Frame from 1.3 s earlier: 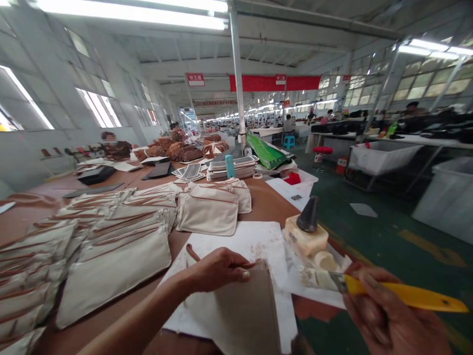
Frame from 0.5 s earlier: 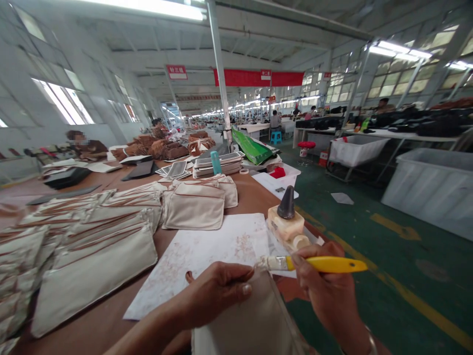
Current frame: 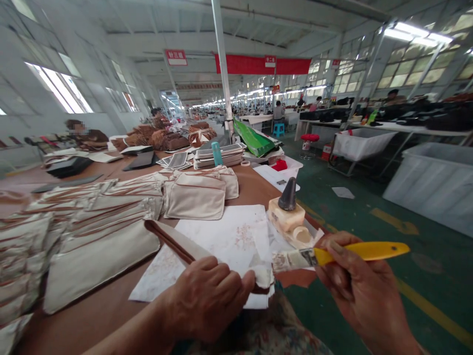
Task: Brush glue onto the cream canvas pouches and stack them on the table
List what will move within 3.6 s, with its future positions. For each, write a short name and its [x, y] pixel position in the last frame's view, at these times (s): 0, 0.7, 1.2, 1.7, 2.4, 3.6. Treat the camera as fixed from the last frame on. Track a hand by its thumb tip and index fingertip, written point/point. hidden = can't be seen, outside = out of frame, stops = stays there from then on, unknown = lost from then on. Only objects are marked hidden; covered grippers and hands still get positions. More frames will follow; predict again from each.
yellow-handled glue brush: [341, 254] [324, 278] [357, 231] [321, 228] [338, 246] [321, 244]
cream canvas pouch: [203, 258] [209, 276] [257, 249] [178, 277] [202, 285] [206, 284]
left hand: [243, 291]/[252, 277] [240, 287]/[248, 276] [237, 220]/[224, 230] [191, 238]/[187, 238] [219, 240]/[216, 246] [240, 285]/[242, 285]
right hand: [327, 241]/[329, 251] [301, 270]/[305, 286] [345, 224]/[343, 230] [310, 227]/[308, 231] [322, 240]/[323, 244] [308, 235]/[310, 244]

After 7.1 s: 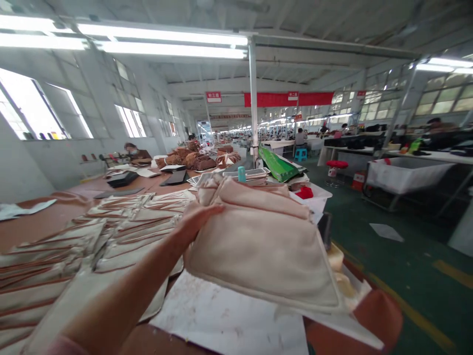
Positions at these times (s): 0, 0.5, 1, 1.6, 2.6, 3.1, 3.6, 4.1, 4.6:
yellow-handled glue brush: hidden hidden hidden [385, 309] [372, 316] [408, 337] [387, 320] [371, 307] [326, 277]
bunch of cream canvas pouches: [259, 242] [251, 291] [256, 271] stops
cream canvas pouch: hidden [255, 307] [256, 305] [276, 348] [264, 299] [265, 290] [246, 323] [241, 330] outside
left hand: [225, 210]/[221, 208] [260, 274]/[261, 263] [285, 281]/[280, 287] [298, 304]/[303, 311] [293, 329]/[283, 330] [302, 307]/[281, 299] [243, 258]/[237, 271] [257, 272]/[254, 275] [287, 306]/[281, 312]

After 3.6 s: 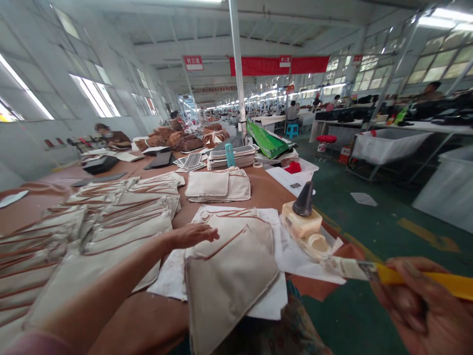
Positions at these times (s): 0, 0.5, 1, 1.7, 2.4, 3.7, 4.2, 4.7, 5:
yellow-handled glue brush: [345, 267] [334, 259] [299, 239] [333, 241] [329, 305] hidden hidden [369, 249] [330, 238]
cream canvas pouch: [228, 284] [228, 288] [251, 305] [234, 300] [226, 277] [116, 298] [134, 263] [141, 250] [141, 250]
left hand: [223, 231]/[221, 243] [242, 242]/[239, 244] [264, 266]/[259, 271] [265, 280]/[263, 285] [263, 288]/[259, 288] [124, 281]/[131, 255] [139, 251]/[144, 228] [193, 228]/[189, 235] [225, 229]/[225, 226]

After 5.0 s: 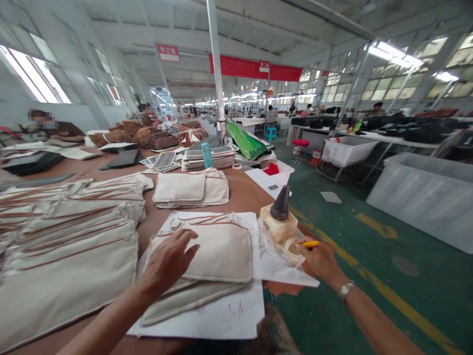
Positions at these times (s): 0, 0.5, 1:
yellow-handled glue brush: [307, 245] [327, 264] [342, 254]
left hand: [196, 244]/[196, 240] [240, 228]/[237, 226] [242, 228]/[236, 231]
right hand: [300, 244]/[299, 248] [317, 264]/[313, 262] [333, 248]/[330, 255]

